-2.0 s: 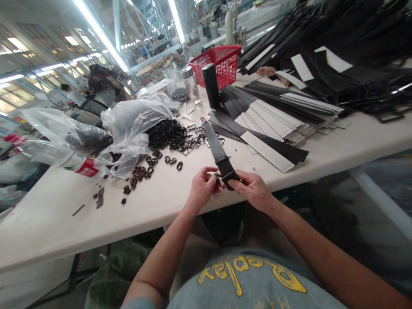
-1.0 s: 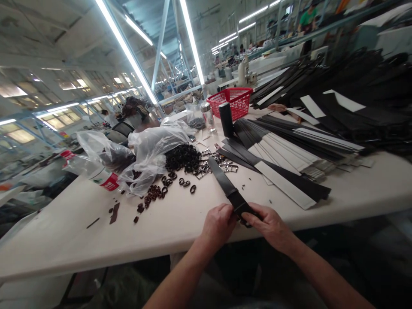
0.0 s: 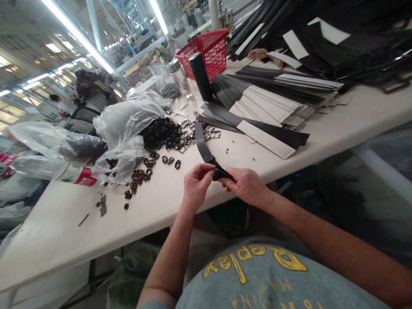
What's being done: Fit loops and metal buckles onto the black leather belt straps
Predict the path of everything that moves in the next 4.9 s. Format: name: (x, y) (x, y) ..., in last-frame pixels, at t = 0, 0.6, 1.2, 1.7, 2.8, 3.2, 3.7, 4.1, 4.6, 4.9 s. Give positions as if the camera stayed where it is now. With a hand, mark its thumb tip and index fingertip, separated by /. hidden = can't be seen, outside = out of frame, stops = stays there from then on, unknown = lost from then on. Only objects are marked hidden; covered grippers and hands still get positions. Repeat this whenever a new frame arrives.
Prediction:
black leather strap with buckle: (207, 154) (208, 152) (211, 151) (209, 157) (184, 165) (200, 163) (202, 169) (205, 163) (320, 15) (323, 55)
black belt loop: (216, 174) (219, 175) (221, 174) (223, 169) hidden hidden hidden hidden hidden hidden
left hand: (215, 171)/(215, 169) (227, 176)/(225, 171) (225, 177)/(219, 168) (201, 153)/(216, 152) (223, 173)/(226, 164) (227, 174)/(233, 167) (222, 173)/(227, 165) unknown
right hand: (219, 179)/(224, 184) (223, 180)/(226, 183) (226, 176)/(228, 181) (229, 176)/(232, 183) (225, 175)/(223, 179) (226, 177)/(216, 169) (225, 183)/(229, 182) (229, 179)/(230, 177) (363, 31)/(371, 16) (250, 137)/(252, 128)

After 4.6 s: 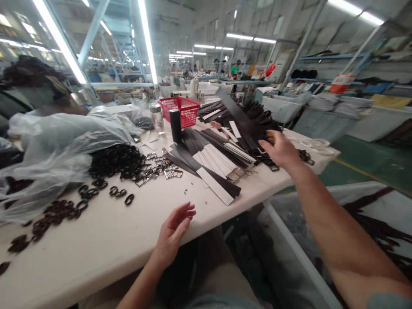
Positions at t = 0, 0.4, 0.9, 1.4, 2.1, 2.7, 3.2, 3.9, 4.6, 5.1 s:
black leather strap with buckle: (245, 123) (248, 141) stops
black leather strap with white backing: (203, 174) (203, 174) (198, 165) (191, 221) (186, 234) (190, 238) (196, 229) (207, 224) (197, 220) (200, 239)
black belt loop: (129, 199) (129, 199) (129, 199) (129, 199) (129, 199) (129, 199) (129, 199) (130, 194) (170, 214) (169, 239)
left hand: (189, 218)/(191, 206) (191, 217)/(195, 212) (191, 216)/(193, 207) (154, 197)/(164, 194) (168, 232)/(175, 219) (175, 240)/(178, 228) (162, 239)/(171, 247) (132, 200)/(131, 202) (166, 208)/(164, 213) (173, 221)/(176, 228)
right hand: (258, 141)/(260, 136) (205, 182)/(207, 175) (213, 174)/(209, 172) (224, 234)/(218, 234) (177, 242)/(176, 226) (182, 238)/(184, 240) (185, 230)/(186, 230) (194, 223)/(196, 221) (188, 218)/(189, 218) (187, 241)/(187, 240)

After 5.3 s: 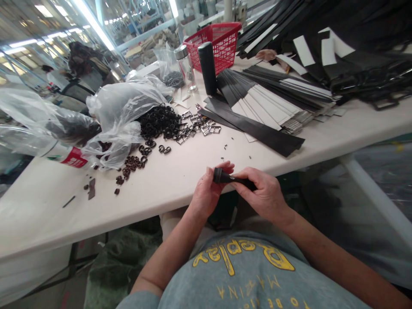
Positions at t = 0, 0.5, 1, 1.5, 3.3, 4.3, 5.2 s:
black leather strap with white backing: (246, 183) (239, 184) (234, 189) (230, 186) (240, 185) (227, 184) (235, 188)
black belt loop: (218, 175) (226, 179) (222, 183) hidden hidden hidden hidden
metal buckle: hidden hidden hidden hidden (201, 169) (220, 178) (228, 180)
left hand: (209, 164)/(225, 164) (221, 174)/(233, 169) (219, 176)/(226, 170) (219, 175)/(214, 169) (203, 171)/(206, 173) (220, 180)/(224, 177) (229, 185)/(224, 172)
right hand: (233, 182)/(233, 181) (228, 185)/(227, 179) (237, 190)/(239, 197) (223, 190)/(221, 177) (231, 196)/(227, 186) (220, 187)/(219, 186) (229, 187)/(226, 181)

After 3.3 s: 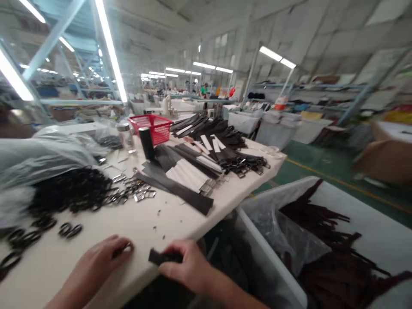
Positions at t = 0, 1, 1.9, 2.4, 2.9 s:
black leather strap with white backing: (171, 258) (155, 263) (165, 264) (173, 274) (168, 286)
metal buckle: (128, 248) (147, 258) (157, 256) (148, 276) (155, 290)
left hand: (131, 251)/(134, 252) (147, 260)/(152, 255) (157, 264)/(154, 247) (148, 270)/(151, 254) (156, 284)/(159, 266)
right hand: (160, 279)/(157, 266) (146, 271)/(147, 268) (159, 267)/(157, 259) (167, 284)/(162, 289) (155, 298)/(153, 302)

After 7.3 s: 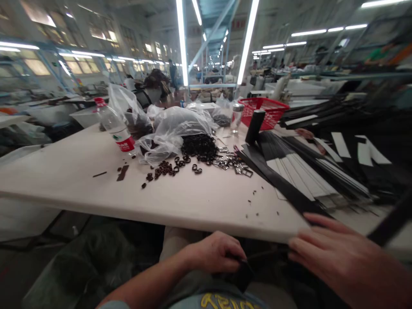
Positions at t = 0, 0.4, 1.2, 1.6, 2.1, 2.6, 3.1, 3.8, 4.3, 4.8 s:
black leather strap with white backing: (274, 262) (241, 197) (256, 188) (270, 177) (268, 178) (257, 180) (255, 180) (250, 185) (253, 188) (258, 187)
black belt loop: hidden (241, 203) (257, 195) (271, 184) (270, 184) (258, 187) (255, 190) (254, 190) (253, 191) (257, 189)
metal buckle: (245, 262) (239, 224) (260, 218) (273, 209) (272, 209) (260, 206) hidden hidden hidden hidden
black belt loop: hidden hidden hidden hidden (208, 162) (248, 198) (255, 202) (256, 204) (251, 208) (253, 206)
left hand: (241, 273)/(251, 276) (240, 230)/(243, 230) (263, 233)/(261, 234) (224, 190)/(223, 189) (210, 166)/(212, 167) (249, 196)/(245, 200) (258, 202)/(255, 195) (260, 205)/(263, 202) (252, 208)/(250, 204) (250, 207)/(251, 201)
right hand: (290, 259)/(293, 267) (251, 235)/(247, 226) (260, 215)/(248, 216) (272, 199)/(266, 204) (273, 201)/(263, 206) (259, 204)/(256, 211) (254, 205)/(253, 214) (252, 207)/(250, 211) (250, 212)/(251, 215) (254, 211)/(255, 214)

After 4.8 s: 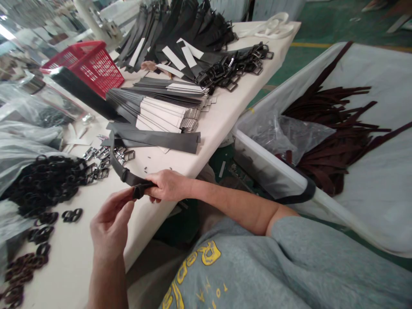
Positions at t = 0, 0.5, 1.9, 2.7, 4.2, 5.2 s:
black leather strap with white backing: (123, 172) (124, 167) (74, 191) (121, 188) (160, 34) (169, 67)
left hand: (134, 199)/(133, 190) (149, 194)/(147, 186) (129, 180)/(143, 175) (142, 180)/(152, 173) (129, 203)/(136, 193) (130, 203)/(136, 193)
right hand: (144, 194)/(146, 195) (144, 200)/(150, 193) (145, 193)/(144, 194) (145, 193)/(135, 185) (188, 47)/(190, 47) (149, 145)/(153, 138)

